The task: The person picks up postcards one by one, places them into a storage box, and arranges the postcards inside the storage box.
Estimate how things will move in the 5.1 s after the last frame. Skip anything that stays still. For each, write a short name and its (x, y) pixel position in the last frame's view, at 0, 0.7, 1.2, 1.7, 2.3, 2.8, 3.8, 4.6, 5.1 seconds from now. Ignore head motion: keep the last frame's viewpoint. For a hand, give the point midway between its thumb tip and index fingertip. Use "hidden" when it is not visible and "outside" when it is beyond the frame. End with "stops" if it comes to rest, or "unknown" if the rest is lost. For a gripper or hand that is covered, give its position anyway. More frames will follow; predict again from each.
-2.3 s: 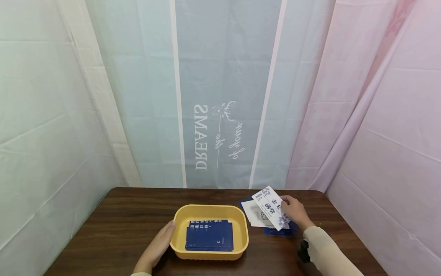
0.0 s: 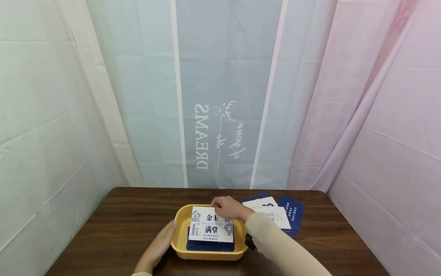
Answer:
white postcard with 金玉满堂 text and patterned sides: (212, 225) (212, 231) stops
right hand: (214, 211) (215, 220) (215, 227) (217, 229) (216, 228) (216, 227) (235, 211) (262, 211) (271, 217)

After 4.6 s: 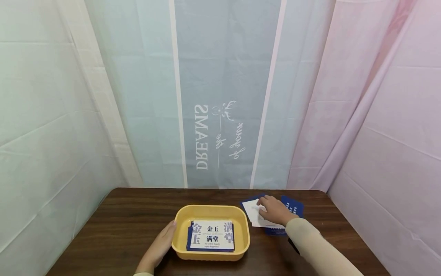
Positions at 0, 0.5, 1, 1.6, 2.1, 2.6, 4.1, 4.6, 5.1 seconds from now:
white Good Luck postcard: (265, 217) (268, 217) (268, 217) (271, 218) (273, 215) (270, 209) (233, 211) (220, 223) (218, 233)
right hand: (262, 211) (271, 217) (272, 218) (273, 215) (277, 209) (279, 199) (239, 199) (225, 209) (221, 221)

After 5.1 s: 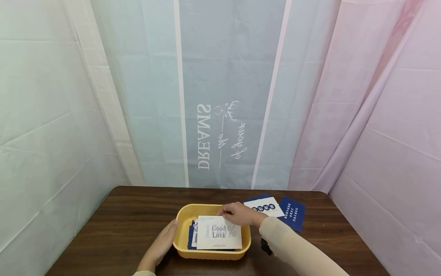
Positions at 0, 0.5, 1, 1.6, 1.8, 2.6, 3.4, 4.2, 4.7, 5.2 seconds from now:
right hand: (222, 220) (223, 231) (224, 234) (224, 235) (223, 231) (244, 205) (267, 207) (265, 207) (265, 215) (266, 214)

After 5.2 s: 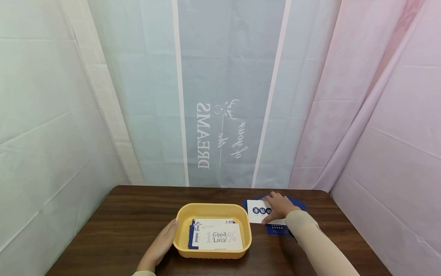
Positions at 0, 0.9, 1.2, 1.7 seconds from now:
white postcard with four blue circles: (265, 211) (268, 207) (267, 205) (260, 202)
right hand: (266, 214) (273, 196) (273, 195) (266, 193)

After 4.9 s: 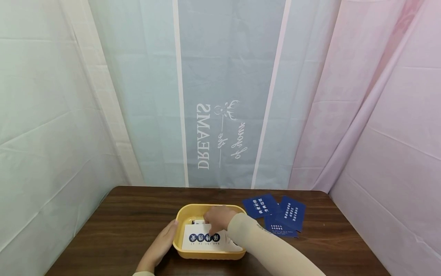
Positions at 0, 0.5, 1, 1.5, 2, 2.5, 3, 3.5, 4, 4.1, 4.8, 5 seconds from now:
right hand: (211, 235) (212, 235) (212, 223) (225, 202) (252, 198) (262, 202) (261, 200) (265, 204) stops

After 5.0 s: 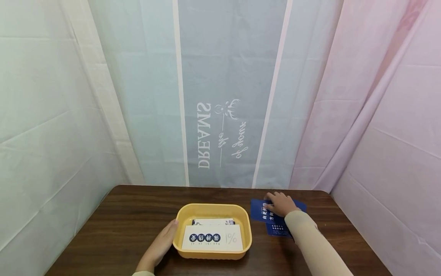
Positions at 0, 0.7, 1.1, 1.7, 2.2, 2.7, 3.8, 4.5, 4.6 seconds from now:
blue postcard with two lines of white Chinese text: (269, 211) (270, 206) (266, 203) (265, 198) (251, 201) (228, 208) (208, 220) (205, 229) (205, 230)
right hand: (269, 206) (275, 196) (271, 191) (270, 186) (256, 191) (235, 200) (214, 213) (214, 224) (214, 225)

